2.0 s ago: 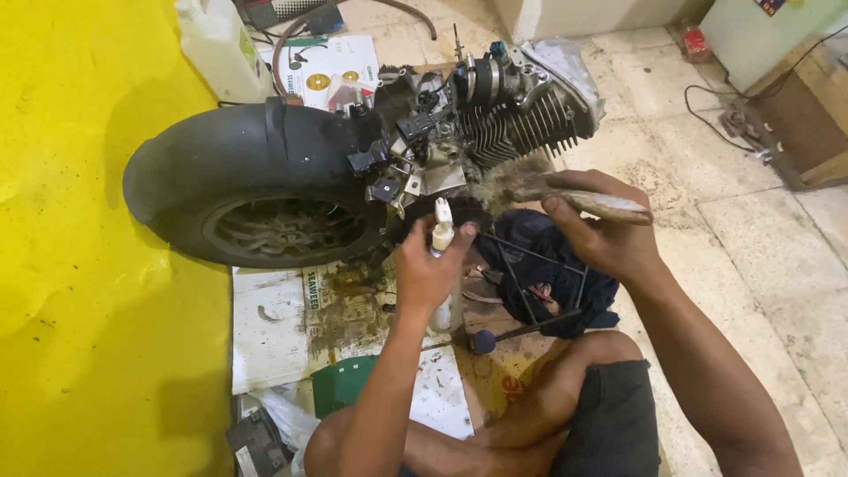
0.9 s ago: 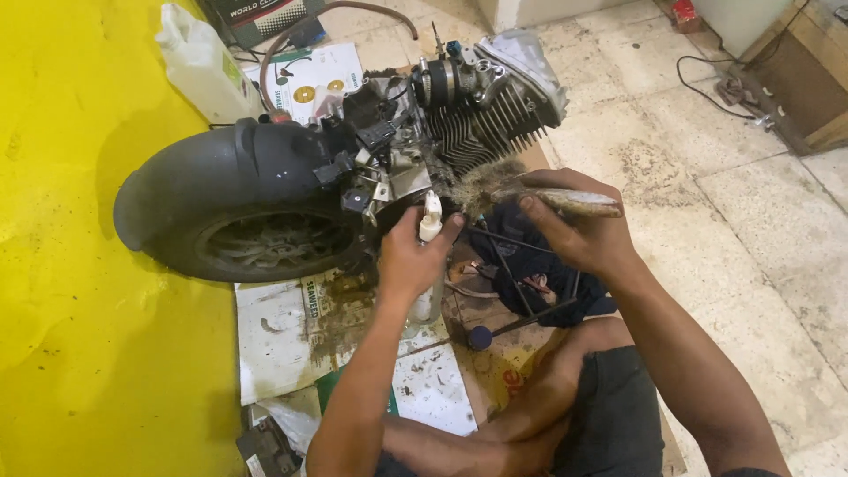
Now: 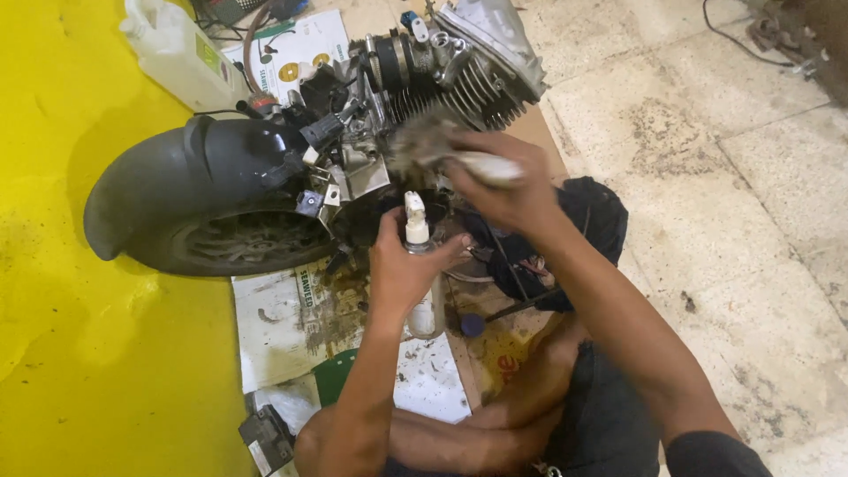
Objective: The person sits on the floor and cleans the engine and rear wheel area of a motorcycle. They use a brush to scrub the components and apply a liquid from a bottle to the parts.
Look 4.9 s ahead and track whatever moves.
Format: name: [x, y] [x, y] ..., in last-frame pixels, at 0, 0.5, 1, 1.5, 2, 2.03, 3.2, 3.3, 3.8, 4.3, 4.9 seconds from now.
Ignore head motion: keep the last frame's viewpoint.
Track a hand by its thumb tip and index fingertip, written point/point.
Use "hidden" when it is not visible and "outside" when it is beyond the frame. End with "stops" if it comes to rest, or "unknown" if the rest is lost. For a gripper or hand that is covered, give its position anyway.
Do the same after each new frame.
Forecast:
clear spray bottle with white nozzle: [420, 262] [419, 277] [401, 275] [404, 280] [419, 269] [416, 268] [432, 272] [430, 272] [390, 279] [392, 273] [375, 274]
paintbrush with pale wooden handle: [453, 155] [410, 160] [432, 176] [432, 180] [454, 187] [462, 187] [493, 226] [503, 208] [476, 195] [500, 192] [425, 217]
left hand: [467, 243]/[401, 212] [452, 270]/[402, 232] [434, 272]/[401, 253] [441, 266]/[413, 248] [445, 243]/[424, 231] [442, 244]/[422, 234] [456, 247]/[442, 238] [453, 247]/[438, 240] [414, 263]/[401, 252] [425, 252]/[395, 232] [389, 242]/[371, 239]
right hand: [444, 167]/[446, 146] [415, 189]/[399, 173] [414, 196]/[414, 179] [416, 174]/[425, 179] [440, 176]/[444, 179] [449, 180]/[453, 183] [489, 226]/[504, 219] [501, 203]/[499, 209] [468, 177]/[470, 196] [507, 189]/[515, 201] [404, 231]/[413, 204]

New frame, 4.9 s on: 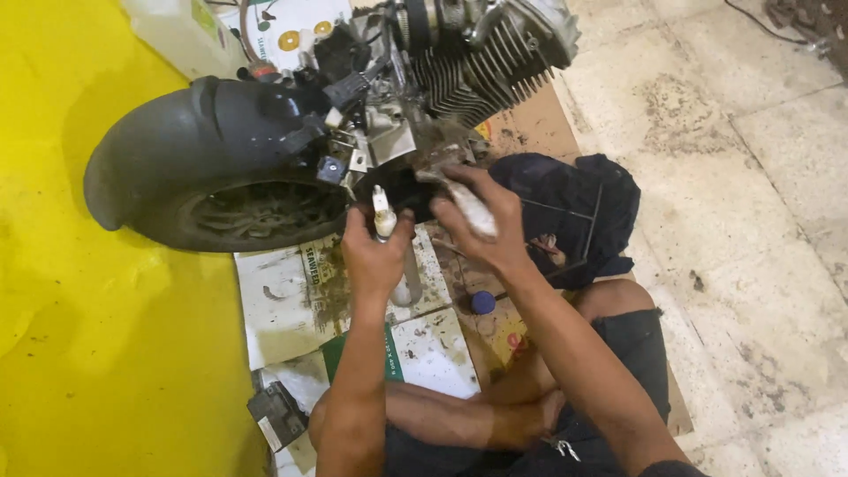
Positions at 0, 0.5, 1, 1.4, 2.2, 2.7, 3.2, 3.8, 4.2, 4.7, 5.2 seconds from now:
clear spray bottle with white nozzle: [392, 245] [364, 265] [346, 292] [345, 292] [385, 285] [398, 271] [404, 273] [373, 306] [372, 299] [383, 275] [384, 286]
paintbrush with pale wooden handle: [452, 183] [404, 232] [372, 251] [386, 261] [468, 254] [500, 215] [473, 208] [394, 255] [416, 263] [454, 252] [465, 228]
left hand: [407, 212]/[388, 210] [383, 238]/[363, 229] [361, 269]/[345, 253] [366, 270]/[341, 255] [403, 264]/[386, 252] [415, 244]/[404, 240] [427, 241]/[417, 248] [385, 286]/[376, 272] [393, 276]/[386, 273] [410, 242]/[403, 258] [402, 258]/[395, 260]
right hand: [430, 198]/[439, 169] [387, 248]/[407, 223] [375, 271]/[374, 262] [394, 270]/[399, 267] [462, 261]/[471, 249] [496, 210]/[506, 221] [479, 199]/[481, 208] [389, 275]/[392, 266] [415, 273]/[420, 270] [442, 281]/[452, 263] [450, 225]/[467, 225]

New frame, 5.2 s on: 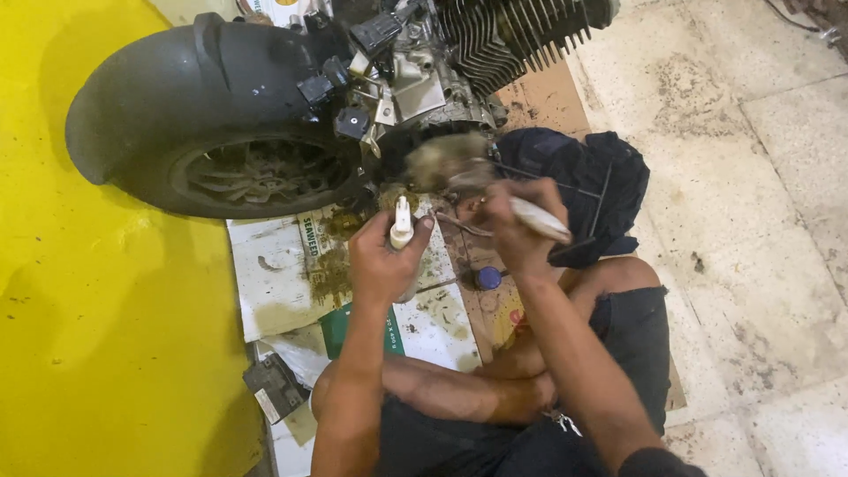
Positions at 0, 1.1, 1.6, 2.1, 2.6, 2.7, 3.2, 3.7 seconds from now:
clear spray bottle with white nozzle: [403, 252] [428, 245] [459, 229] [470, 233] [472, 239] [469, 238] [451, 245] [420, 257]
paintbrush with pale wooden handle: [493, 193] [509, 231] [541, 242] [524, 229] [507, 245] [526, 241] [524, 233] [470, 198]
left hand: [424, 223]/[415, 226] [450, 221]/[436, 219] [486, 203]/[458, 199] [496, 207]/[465, 186] [504, 238]/[463, 201] [501, 231]/[467, 203] [491, 242]/[451, 209] [451, 255]/[411, 221]
right hand: [478, 189]/[495, 191] [504, 223]/[508, 229] [540, 241]/[547, 238] [511, 236]/[514, 219] [486, 270]/[503, 238] [508, 262]/[519, 234] [526, 244]/[523, 225] [444, 207]/[450, 201]

